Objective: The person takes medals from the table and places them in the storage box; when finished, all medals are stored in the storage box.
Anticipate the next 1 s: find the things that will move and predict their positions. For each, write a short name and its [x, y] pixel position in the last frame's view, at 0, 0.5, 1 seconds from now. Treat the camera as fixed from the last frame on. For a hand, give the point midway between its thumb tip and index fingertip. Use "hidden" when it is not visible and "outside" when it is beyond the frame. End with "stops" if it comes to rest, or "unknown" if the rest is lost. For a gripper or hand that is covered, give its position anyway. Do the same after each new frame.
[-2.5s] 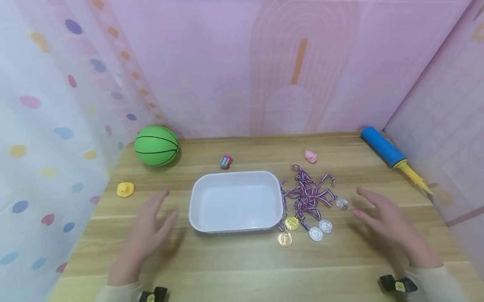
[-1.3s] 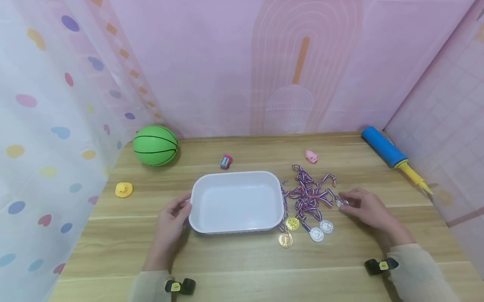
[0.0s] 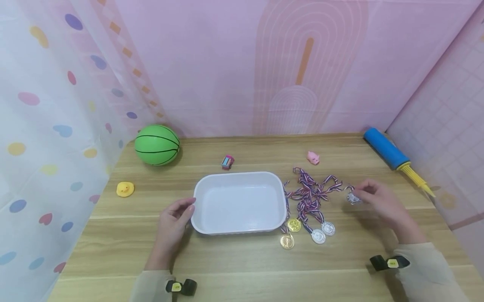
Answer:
silver medal with striped ribbon: [353, 198] [364, 172] [373, 145]
right hand: [340, 189] [351, 163] [360, 134]

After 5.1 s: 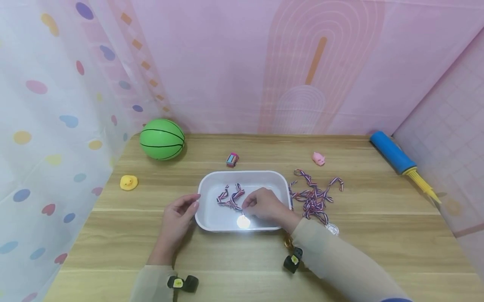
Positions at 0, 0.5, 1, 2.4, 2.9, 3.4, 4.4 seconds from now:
silver medal with striped ribbon: [333, 229] [333, 229] [333, 229] [332, 227] [335, 225] [345, 217] [372, 182]
right hand: [233, 209] [270, 192] [326, 215] [315, 222] [317, 223] [326, 207] [359, 169]

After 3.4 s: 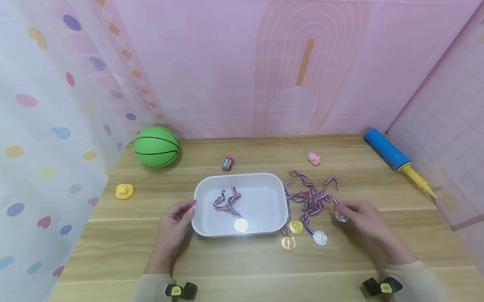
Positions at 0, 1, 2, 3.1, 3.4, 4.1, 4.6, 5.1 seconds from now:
silver medal with striped ribbon: [341, 216] [364, 180] [310, 165] [265, 178] [252, 185] [240, 218] [242, 225] [244, 224]
right hand: [322, 206] [352, 167] [305, 153] [256, 170] [243, 178] [229, 209] [229, 216] [232, 217]

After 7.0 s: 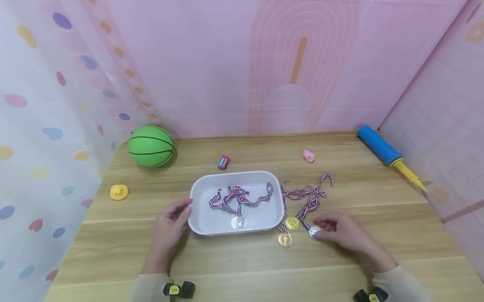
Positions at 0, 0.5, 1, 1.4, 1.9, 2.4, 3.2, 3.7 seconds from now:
silver medal with striped ribbon: [315, 232] [317, 232] [319, 233] [320, 229] [323, 210] [326, 185] [297, 158] [259, 169]
right hand: [302, 228] [300, 232] [300, 228] [302, 222] [307, 201] [312, 177] [286, 151] [248, 160]

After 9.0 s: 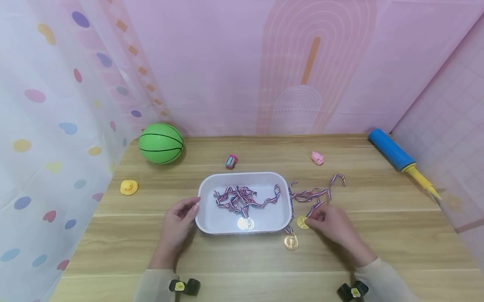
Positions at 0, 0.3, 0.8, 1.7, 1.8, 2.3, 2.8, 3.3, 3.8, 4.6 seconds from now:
gold medal with striped ribbon: [303, 222] [315, 216] [324, 212] [326, 211] [326, 211] [328, 209] [334, 200] [335, 197] [341, 181] [292, 175]
right hand: [296, 219] [306, 213] [311, 207] [313, 207] [314, 207] [315, 202] [322, 190] [322, 187] [334, 172] [283, 162]

